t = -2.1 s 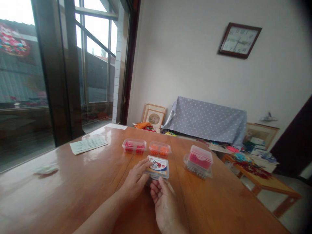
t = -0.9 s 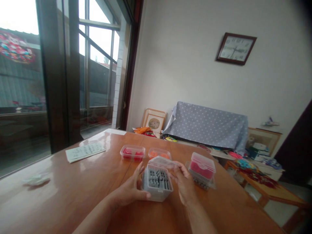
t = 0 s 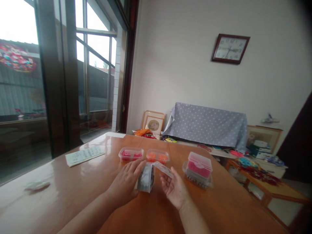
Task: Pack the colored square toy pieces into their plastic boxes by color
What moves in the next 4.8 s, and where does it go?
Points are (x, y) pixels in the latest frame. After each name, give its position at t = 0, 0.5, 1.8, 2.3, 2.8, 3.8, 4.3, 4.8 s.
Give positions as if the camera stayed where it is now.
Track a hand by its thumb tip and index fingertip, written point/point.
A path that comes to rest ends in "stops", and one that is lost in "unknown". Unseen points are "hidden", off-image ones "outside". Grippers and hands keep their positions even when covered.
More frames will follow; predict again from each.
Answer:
hinged plastic box with picture label: (146, 177) (152, 173) (148, 164) (124, 160) (102, 163) stops
large bunch of grey square pieces: (147, 177) (157, 186) (156, 185) (156, 185) (156, 185) (152, 182) stops
left hand: (135, 186)/(147, 164) (140, 174)/(156, 163) (137, 173)/(137, 154) (124, 173)/(109, 157) (107, 173)/(86, 168) (104, 172)/(91, 171) unknown
right hand: (171, 168)/(164, 170) (171, 176)/(170, 178) (172, 175)/(171, 176) (172, 177)/(172, 178) (173, 178)/(174, 178) (154, 185)/(156, 175) (167, 177)/(169, 172) (167, 176)/(168, 172)

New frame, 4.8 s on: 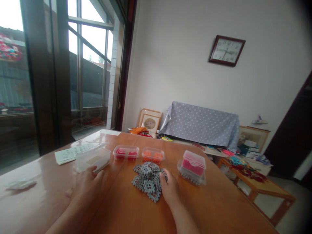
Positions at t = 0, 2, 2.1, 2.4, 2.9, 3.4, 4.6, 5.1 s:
plain hinged plastic box: (194, 163) (180, 162) (178, 162) (168, 166) (153, 163) (147, 163) (148, 155) (150, 151)
large bunch of grey square pieces: (149, 180) (153, 188) stops
bunch of red square pieces: (193, 166) (180, 166) (177, 166) (168, 169) (152, 165) (145, 165) (149, 173) (146, 173)
left hand: (102, 169)/(96, 167) (178, 172)/(171, 157) (177, 172)/(169, 156) (165, 176)/(159, 155) (152, 175)/(142, 153) (142, 170)/(143, 152) (141, 163)/(152, 159) (144, 159)/(155, 153)

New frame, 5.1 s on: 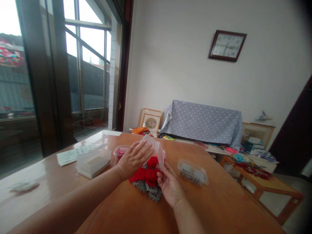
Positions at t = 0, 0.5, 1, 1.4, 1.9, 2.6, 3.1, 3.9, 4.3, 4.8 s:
plain hinged plastic box: (149, 150) (144, 157) (123, 149) (94, 139) (94, 147) stops
large bunch of grey square pieces: (150, 190) (150, 190) (150, 190) (150, 190) (150, 190) (150, 190) (150, 190) (143, 188) (144, 189) (150, 192)
bunch of red square pieces: (147, 174) (147, 174) (147, 174) (147, 174) (147, 174) (147, 174) (148, 175) (144, 176) (142, 175) (142, 178)
left hand: (144, 159)/(154, 152) (138, 167)/(136, 148) (122, 158)/(104, 142) (98, 144)/(75, 136) (97, 151)/(75, 145) (124, 162)/(123, 152) (135, 187)/(140, 178) (140, 196)/(144, 180) (137, 188)/(135, 184) (139, 174)/(135, 179)
right hand: (163, 168)/(164, 163) (163, 170)/(161, 165) (163, 172)/(158, 171) (160, 174)/(155, 174) (157, 175)/(154, 176) (162, 174)/(165, 169) (156, 183)/(153, 174) (149, 171)/(150, 161) (151, 166)/(151, 168) (150, 168)/(149, 164)

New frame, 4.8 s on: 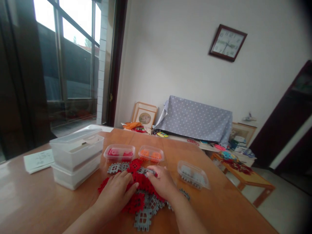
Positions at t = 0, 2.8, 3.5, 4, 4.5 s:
clear plastic tub: (193, 176) (193, 176) (185, 164) (149, 170) (151, 161)
clear plastic lid: (194, 172) (207, 174) stops
small bunch of grey square pieces: (192, 176) (192, 176) (184, 166) (149, 172) (149, 185)
left hand: (137, 182)/(131, 189) (141, 187)/(138, 190) (141, 190)/(138, 191) (141, 194)/(139, 192) (132, 187)/(130, 192)
right hand: (149, 174)/(147, 169) (204, 174)/(204, 180) (199, 171)/(200, 174) (164, 177)/(165, 179) (165, 177)/(165, 178)

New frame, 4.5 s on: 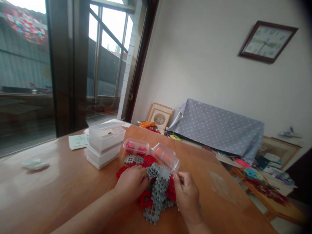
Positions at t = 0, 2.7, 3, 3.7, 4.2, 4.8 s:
clear plastic tub: (165, 158) (223, 180) (221, 179) (216, 176) stops
left hand: (145, 178)/(143, 182) (151, 178)/(150, 170) (151, 179)/(151, 169) (150, 183)/(153, 174) (149, 185)/(153, 174) (151, 182)/(152, 171)
right hand: (176, 176)/(176, 177) (237, 189)/(231, 191) unknown

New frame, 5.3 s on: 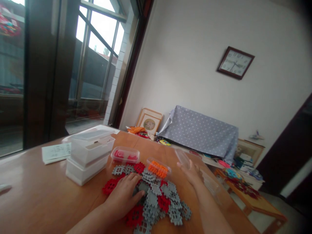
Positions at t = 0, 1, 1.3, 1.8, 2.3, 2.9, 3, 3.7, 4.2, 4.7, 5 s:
clear plastic tub: (158, 170) (160, 170) (158, 167) (153, 178) (159, 168) (174, 158) (170, 156) (163, 158) stops
clear plastic lid: (184, 160) (186, 181) stops
lidded clear tub of red pieces: (125, 156) (125, 156) (125, 156) (125, 156) (125, 156) (125, 156) (125, 156) (125, 156) (125, 156) (127, 156) (143, 156)
bunch of orange square pieces: (158, 170) (160, 170) (159, 167) (153, 181) (152, 190) (149, 189) stops
left hand: (142, 192)/(144, 180) (143, 193)/(144, 185) (142, 204)/(146, 191) (142, 220)/(145, 207) (144, 204)/(137, 206) (144, 210)/(147, 199) (143, 211)/(144, 205) (139, 206)/(136, 201) (138, 199)/(135, 201) (139, 198)/(137, 197) (134, 176)/(127, 162)
right hand: (179, 164)/(190, 160) (169, 170)/(170, 176) (170, 171)/(172, 174) (168, 187)/(170, 194) (170, 183)/(172, 187) (179, 168)/(181, 172) (174, 165)/(177, 168) (171, 160)/(173, 162) (132, 170)/(138, 148) (130, 166)/(135, 148) (144, 170)/(149, 150)

